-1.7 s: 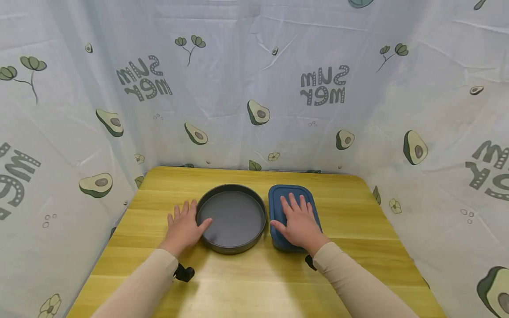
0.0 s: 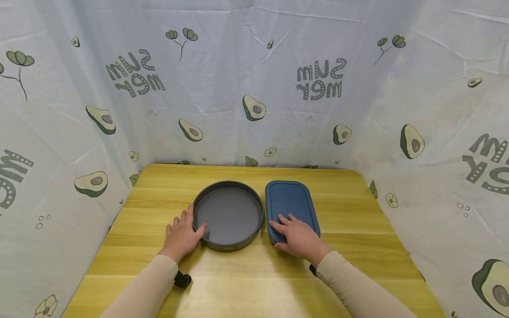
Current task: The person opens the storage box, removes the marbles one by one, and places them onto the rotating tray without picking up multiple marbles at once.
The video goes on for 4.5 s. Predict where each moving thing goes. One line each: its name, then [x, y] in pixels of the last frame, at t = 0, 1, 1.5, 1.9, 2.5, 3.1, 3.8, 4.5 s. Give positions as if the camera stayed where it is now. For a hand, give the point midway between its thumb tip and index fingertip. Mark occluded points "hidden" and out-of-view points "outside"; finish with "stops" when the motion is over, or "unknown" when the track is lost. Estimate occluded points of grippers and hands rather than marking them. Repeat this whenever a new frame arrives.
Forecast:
blue storage box lid: [291, 208] [291, 208] [291, 208] [292, 209] [293, 209] [298, 197] [309, 182] [324, 202]
right hand: [282, 236] [282, 237] [282, 236] [283, 237] [283, 236] [296, 218] [327, 201] [346, 205]

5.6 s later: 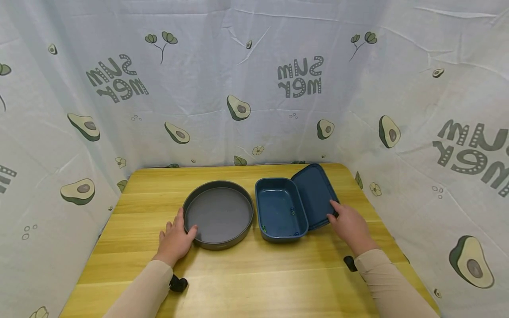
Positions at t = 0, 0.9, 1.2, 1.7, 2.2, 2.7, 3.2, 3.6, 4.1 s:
blue storage box lid: [317, 195] [319, 199] [319, 201] [317, 202] stops
right hand: [340, 212] [346, 217] [347, 218] [345, 220] [342, 226] [330, 215] [299, 214] [283, 221] [277, 233]

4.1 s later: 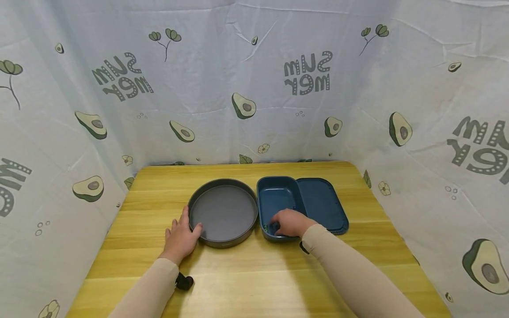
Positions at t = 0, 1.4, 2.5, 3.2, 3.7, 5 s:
blue glass marble: hidden [276, 216] [255, 212] [243, 213] [229, 217] [216, 229]
right hand: [282, 232] [285, 218] [263, 214] [250, 214] [236, 219] [223, 216]

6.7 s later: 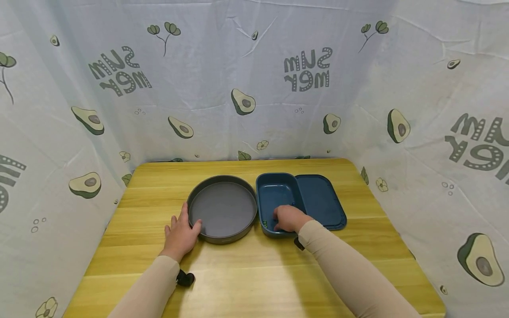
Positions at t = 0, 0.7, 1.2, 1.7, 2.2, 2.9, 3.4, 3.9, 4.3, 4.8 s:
blue glass marble: hidden hidden hidden hidden hidden hidden [267, 215] [264, 204] [259, 200] [250, 199]
right hand: [284, 228] [280, 230] [279, 230] [278, 230] [278, 228] [281, 224] [278, 216] [273, 205] [268, 203] [259, 201]

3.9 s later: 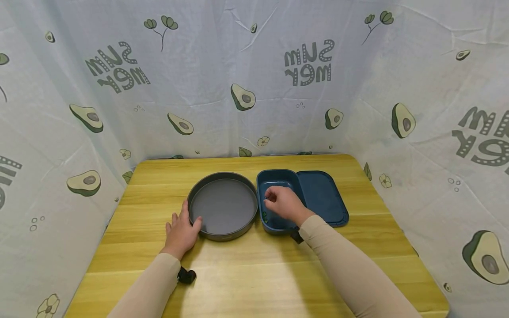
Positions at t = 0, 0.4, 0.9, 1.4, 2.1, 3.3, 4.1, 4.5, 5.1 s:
blue glass marble: [265, 201] [259, 197] [251, 197] [237, 197] [221, 203] [214, 216] hidden hidden hidden
right hand: [274, 203] [268, 200] [259, 198] [245, 199] [228, 205] [227, 202] [252, 192] [271, 193] [275, 209]

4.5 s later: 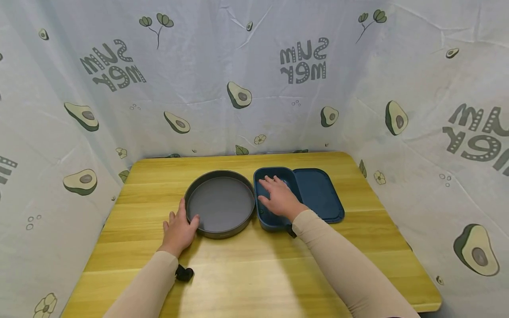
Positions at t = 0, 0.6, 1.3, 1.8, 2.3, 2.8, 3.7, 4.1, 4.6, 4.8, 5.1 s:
green glass marble: hidden hidden hidden hidden [263, 209] [258, 201] [241, 200] [233, 203] [226, 206] [225, 207] hidden
right hand: [268, 190] [272, 206] [270, 212] [273, 217] [270, 211] [267, 202] [250, 202] [241, 204] [234, 206] stops

